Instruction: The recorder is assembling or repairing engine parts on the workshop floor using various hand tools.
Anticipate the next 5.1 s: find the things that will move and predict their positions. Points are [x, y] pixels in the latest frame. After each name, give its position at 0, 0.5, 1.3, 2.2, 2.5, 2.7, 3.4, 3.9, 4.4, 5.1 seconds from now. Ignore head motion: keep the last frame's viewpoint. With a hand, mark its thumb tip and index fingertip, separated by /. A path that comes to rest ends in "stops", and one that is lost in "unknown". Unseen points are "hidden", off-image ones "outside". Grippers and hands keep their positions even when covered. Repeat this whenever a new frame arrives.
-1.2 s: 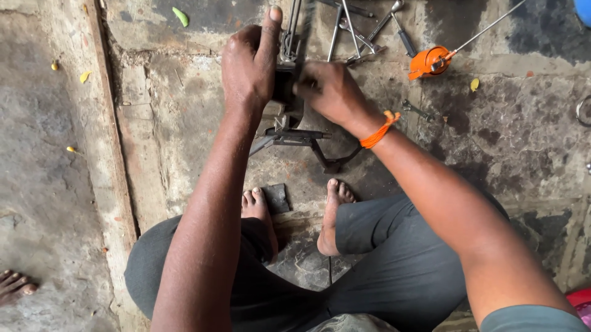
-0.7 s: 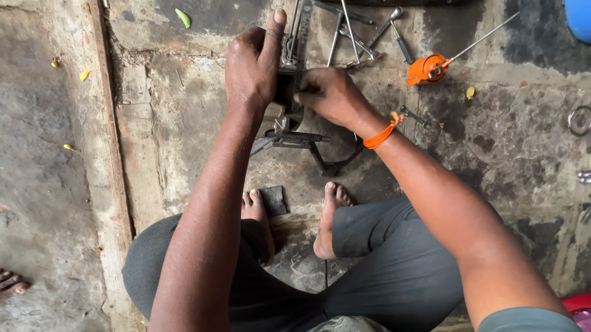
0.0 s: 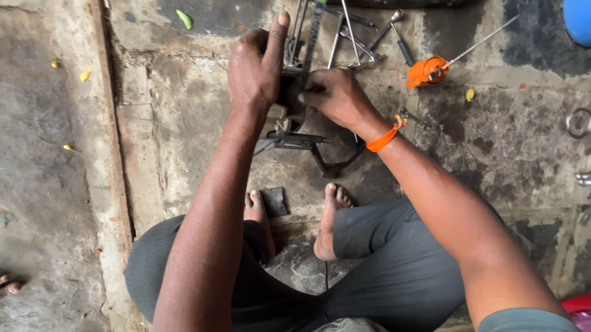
metal engine crankcase with long studs and stand: [290, 99] [291, 101] [293, 65] [273, 100] [265, 108] [267, 111] [268, 108] [267, 113] [275, 118] [273, 112]
green hacksaw blade: [315, 26] [342, 26] hidden [370, 150] [379, 119] [375, 110] [408, 121] [401, 95] [394, 65] [377, 72]
left hand: [282, 22]/[276, 56] [287, 17]/[282, 49] [257, 85]/[212, 51] [254, 66]/[219, 33] [262, 73]/[218, 54] [266, 73]/[220, 58] [264, 97]/[244, 85] [259, 91]/[251, 81] [281, 97]/[254, 83] [281, 65]/[255, 81]
right hand: [305, 89]/[308, 89] [307, 96]/[311, 99] [447, 108]/[450, 105] [348, 92]/[347, 64] [311, 101]/[302, 84] [311, 104]/[301, 92] [324, 112]/[319, 100] [302, 126]/[292, 115] [301, 107]/[294, 101] [310, 113]/[310, 105]

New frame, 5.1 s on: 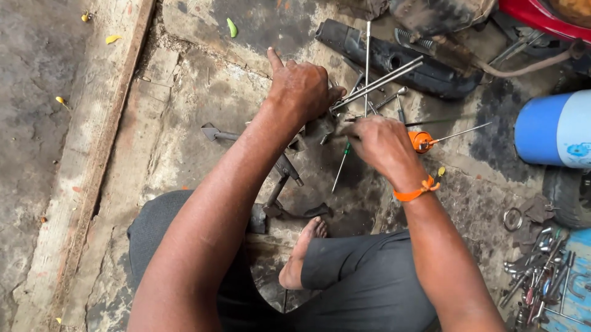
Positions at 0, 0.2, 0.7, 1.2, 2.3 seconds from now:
green hacksaw blade: [416, 123] [431, 127] [440, 123] [443, 129] [431, 133]
left hand: [345, 92]/[313, 96] [345, 92]/[315, 92] [346, 92]/[318, 90] [346, 90]/[316, 88] [346, 88]/[322, 82]
right hand: [350, 136]/[352, 130] [349, 129]/[341, 122] stops

